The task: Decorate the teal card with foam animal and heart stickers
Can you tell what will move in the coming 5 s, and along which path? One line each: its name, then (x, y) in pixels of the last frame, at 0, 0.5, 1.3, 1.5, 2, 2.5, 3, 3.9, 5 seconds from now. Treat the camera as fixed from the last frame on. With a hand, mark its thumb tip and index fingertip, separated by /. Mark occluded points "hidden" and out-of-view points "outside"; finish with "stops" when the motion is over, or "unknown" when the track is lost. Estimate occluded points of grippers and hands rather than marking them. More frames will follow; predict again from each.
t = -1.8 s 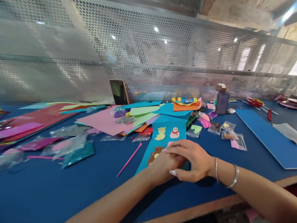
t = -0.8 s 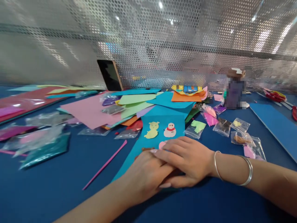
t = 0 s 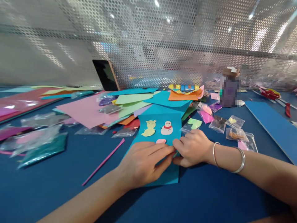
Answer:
small light green clay piece: hidden (173, 151) (174, 151) hidden hidden hidden (171, 154) hidden (177, 146)
left hand: (171, 152)/(175, 152) (170, 156)/(179, 147) (170, 154)/(175, 149) (171, 152)/(171, 154) (169, 154)/(170, 156) (166, 151)/(169, 155) (172, 155)/(171, 156) (164, 149)/(176, 145) (166, 152)/(176, 149)
right hand: (170, 159)/(177, 147) (170, 160)/(180, 152) (175, 152)/(185, 159) (174, 154)/(182, 157) (168, 156)/(182, 155) (168, 155)/(180, 151) (170, 158)/(181, 152) (172, 149)/(180, 151) (174, 149)/(184, 153)

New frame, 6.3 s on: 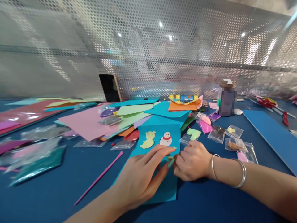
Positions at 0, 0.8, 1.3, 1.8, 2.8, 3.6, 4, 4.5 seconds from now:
left hand: (166, 159)/(175, 151) (165, 157)/(172, 151) (168, 162)/(172, 160) (166, 165)/(170, 168) (168, 163)/(174, 161) (166, 160)/(171, 155) (170, 168)/(171, 149) (168, 156)/(170, 151)
right hand: (174, 162)/(181, 164) (172, 158)/(180, 159) (170, 160)/(182, 160) (168, 168)/(179, 161) (169, 164)/(180, 160) (174, 157)/(178, 161) (168, 159)/(169, 167) (163, 156)/(173, 166)

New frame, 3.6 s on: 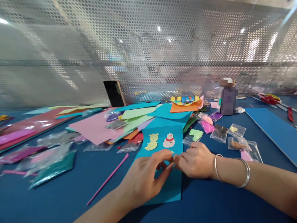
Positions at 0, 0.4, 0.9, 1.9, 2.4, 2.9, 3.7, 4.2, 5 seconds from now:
left hand: (169, 162)/(174, 156) (173, 169)/(174, 151) (171, 157)/(173, 153) (167, 159)/(167, 161) (168, 161)/(165, 168) (170, 163)/(169, 166) (171, 162)/(176, 158) (172, 157)/(172, 156) (172, 159)/(173, 156)
right hand: (178, 159)/(182, 163) (172, 160)/(173, 168) (167, 158)/(176, 167) (163, 164)/(171, 166) (170, 175)/(171, 167) (174, 168)/(178, 174) (175, 166)/(174, 169) (173, 152)/(183, 166) (171, 154)/(180, 166)

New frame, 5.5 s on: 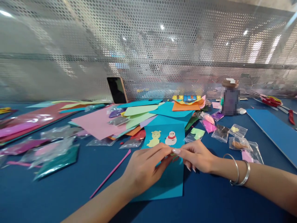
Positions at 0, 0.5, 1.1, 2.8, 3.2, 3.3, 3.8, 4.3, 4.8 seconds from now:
left hand: (171, 154)/(173, 156) (175, 158)/(173, 156) (192, 184)/(191, 184) (189, 208)/(200, 193) (189, 205)/(200, 195) (186, 201)/(197, 192) (186, 173)/(189, 176) (190, 207)/(193, 190) (189, 198)/(199, 187)
right hand: (172, 150)/(180, 166) (184, 135)/(181, 150) (181, 141)/(187, 155) (179, 149)/(188, 161) (179, 151)/(189, 161) (179, 151)/(190, 161) (180, 151)/(188, 161) (180, 151)/(190, 162) (182, 148)/(191, 160)

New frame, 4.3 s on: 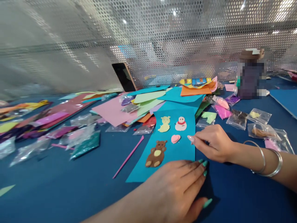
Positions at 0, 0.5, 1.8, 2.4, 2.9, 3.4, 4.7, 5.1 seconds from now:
left hand: (207, 200)/(209, 179) (206, 189)/(215, 176) (199, 185)/(207, 154) (198, 192)/(199, 180) (198, 199)/(201, 181) (205, 195)/(204, 175) (205, 194)/(206, 176) (205, 185)/(205, 169)
right hand: (192, 139)/(204, 149) (194, 135)/(206, 148) (202, 126)/(192, 137) (201, 116)/(195, 128) (199, 119)/(195, 133) (198, 121)/(195, 135) (197, 123)/(195, 137) (197, 124)/(195, 137)

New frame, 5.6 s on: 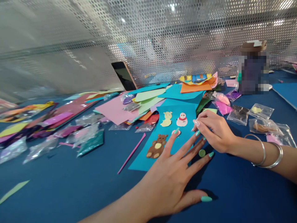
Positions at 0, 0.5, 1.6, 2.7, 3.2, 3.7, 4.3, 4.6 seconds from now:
small light green clay piece: (202, 153) (202, 153) (196, 149) hidden hidden (197, 149) hidden hidden
left hand: (209, 197)/(211, 157) (207, 185)/(205, 152) (197, 181)/(206, 163) (200, 214)/(206, 153) unknown

